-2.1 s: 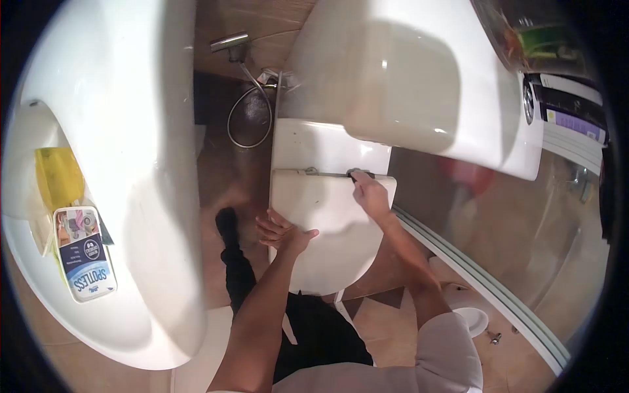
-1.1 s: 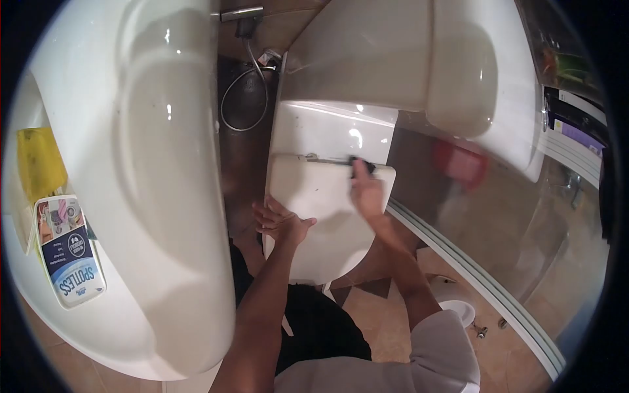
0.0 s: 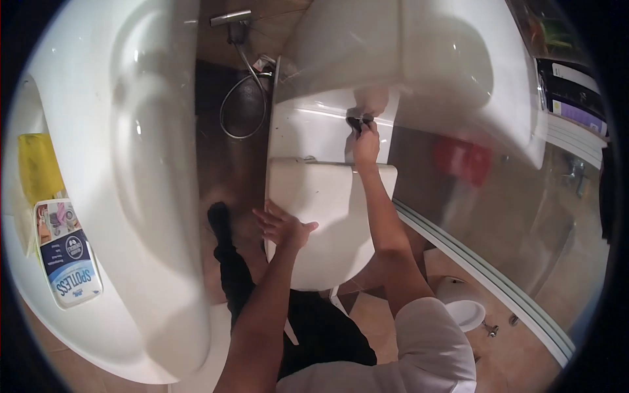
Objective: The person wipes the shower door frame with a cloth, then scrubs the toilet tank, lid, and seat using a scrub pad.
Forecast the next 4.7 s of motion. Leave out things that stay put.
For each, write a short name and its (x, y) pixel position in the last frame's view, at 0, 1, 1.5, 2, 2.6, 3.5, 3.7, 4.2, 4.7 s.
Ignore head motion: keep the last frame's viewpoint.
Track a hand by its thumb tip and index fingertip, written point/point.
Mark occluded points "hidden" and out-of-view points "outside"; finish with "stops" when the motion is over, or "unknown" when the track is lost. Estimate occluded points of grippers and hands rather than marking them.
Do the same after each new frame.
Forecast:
black scrub pad: (359, 126) (275, 134) (278, 128) (282, 122) (352, 125) (338, 145) (364, 152) (356, 211) hidden
left hand: (315, 224)/(262, 204) (317, 225)/(263, 204) (315, 225)/(264, 202) (316, 225)/(264, 203) (314, 224)/(263, 203) (316, 225)/(264, 204) (316, 223)/(263, 204) (299, 236)/(262, 204) (170, 281)/(168, 268)
right hand: (359, 131)/(358, 122) (265, 153)/(265, 130) (317, 142)/(314, 131) (275, 137)/(278, 135) (352, 129)/(350, 126) (334, 156)/(335, 148) (358, 156)/(362, 157) (390, 220)/(383, 197) unknown

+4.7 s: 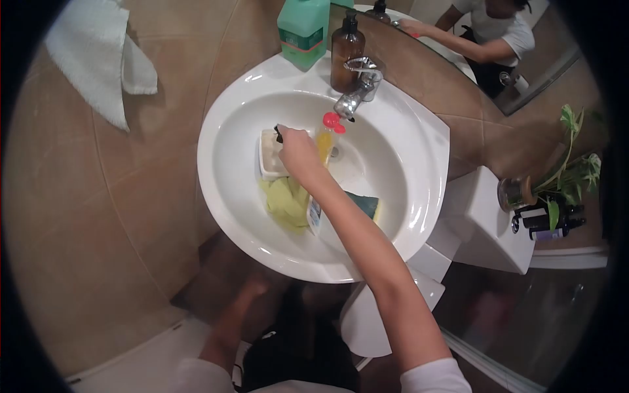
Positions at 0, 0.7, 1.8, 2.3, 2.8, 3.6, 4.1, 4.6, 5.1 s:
black scrub pad: (280, 134) (286, 139) (427, 253) (410, 238) (409, 245) (421, 250) (410, 239) (407, 241) (403, 233)
left hand: (268, 282)/(271, 274) (278, 292)/(276, 290) (390, 296)/(368, 272) stops
right hand: (288, 146)/(283, 134) (288, 140)/(285, 127) (420, 262)/(422, 251) (409, 249)/(408, 235) (407, 257)/(409, 241) (414, 259)/(416, 244) (406, 247)/(407, 235) (404, 248)/(405, 236) (397, 243)/(397, 227)

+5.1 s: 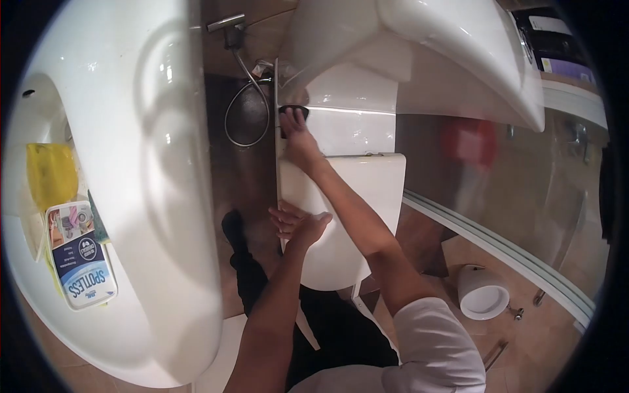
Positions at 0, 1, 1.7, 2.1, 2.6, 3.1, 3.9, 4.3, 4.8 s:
black scrub pad: (292, 118) (357, 154) (320, 143) (360, 160) (361, 121) (288, 122) (312, 153) (356, 246) (355, 161)
left hand: (328, 217)/(279, 203) (326, 216)/(282, 206) (327, 212)/(275, 205) (323, 216)/(279, 206) (325, 216)/(275, 206) (325, 213)/(273, 203) (324, 214)/(273, 204) (321, 222)/(275, 203) (302, 268)/(286, 256)
right hand: (292, 137)/(277, 116) (365, 170)/(355, 153) (319, 165)/(309, 158) (352, 188)/(349, 169) (356, 127)/(360, 113) (296, 140)/(288, 124) (317, 172)/(311, 159) (348, 258)/(355, 244) (354, 173)/(355, 161)

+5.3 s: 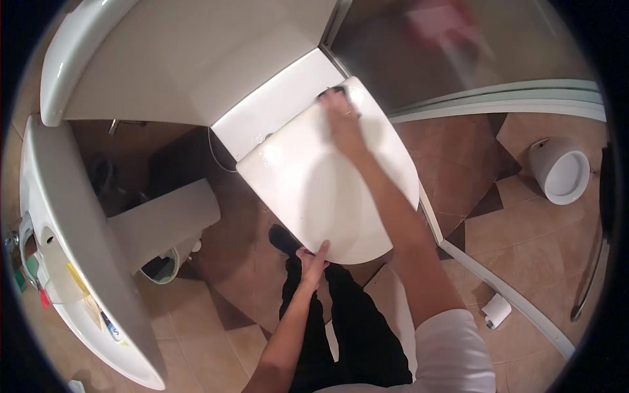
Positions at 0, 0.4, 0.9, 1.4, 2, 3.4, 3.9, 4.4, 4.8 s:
black scrub pad: (332, 96) (328, 195) (306, 210) (312, 106) (448, 231) (200, 82) outside outside outside
white toilet lid: (332, 176) (332, 176) (332, 176) (332, 176) (344, 184) (261, 40) stops
left hand: (327, 242)/(310, 247) (327, 246)/(312, 248) (316, 259)/(309, 253) (333, 248)/(328, 249) (324, 256)/(324, 257) (270, 172)/(231, 170) (175, 139)/(135, 147) stops
right hand: (328, 127)/(315, 105) (338, 212)/(317, 201) (320, 225)/(299, 217) (317, 131)/(307, 113) (449, 232)/(454, 217) (244, 79)/(226, 63) (248, 16)/outside outside outside

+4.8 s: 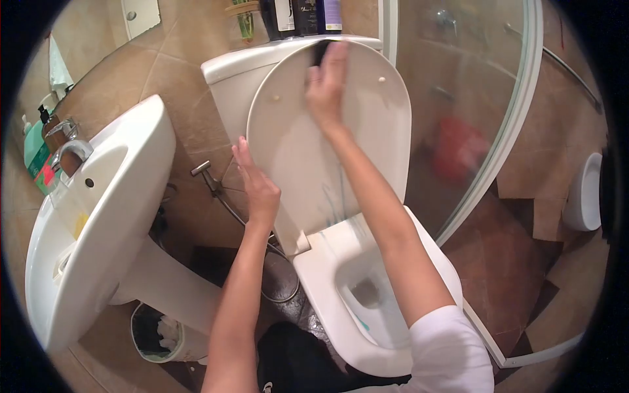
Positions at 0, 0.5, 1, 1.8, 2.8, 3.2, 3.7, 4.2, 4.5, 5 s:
black scrub pad: (323, 53) (296, 75) (343, 150) (334, 165) (346, 177) (355, 157) (363, 201) (344, 231) (327, 236) (373, 212)
right hand: (311, 72)/(333, 47) (303, 95)/(309, 66) (346, 167)/(344, 146) (335, 178)/(335, 160) (343, 181)/(342, 169) (349, 168)/(346, 154) (368, 209)/(364, 199) (348, 232)/(348, 227) (333, 240)/(332, 235) (364, 219)/(362, 217)

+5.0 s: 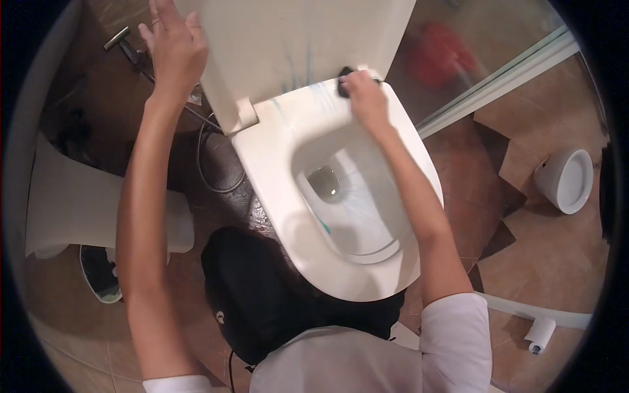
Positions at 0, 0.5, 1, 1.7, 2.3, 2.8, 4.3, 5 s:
black scrub pad: (350, 83) (319, 93) (303, 119) (291, 115) (348, 73) (320, 101) (355, 138) (460, 160)
left hand: (188, 16)/outside (193, 13)/outside (254, 141)/(218, 130) (261, 147)/(224, 137) (260, 146)/(223, 136) (267, 148)/(224, 141) unknown
right hand: (336, 89)/(333, 87) (308, 101)/(308, 99) (315, 115)/(310, 113) (306, 111)/(303, 109) (338, 76)/(336, 77) (321, 122)/(316, 93) (356, 149)/(353, 124) (476, 157)/(453, 148)

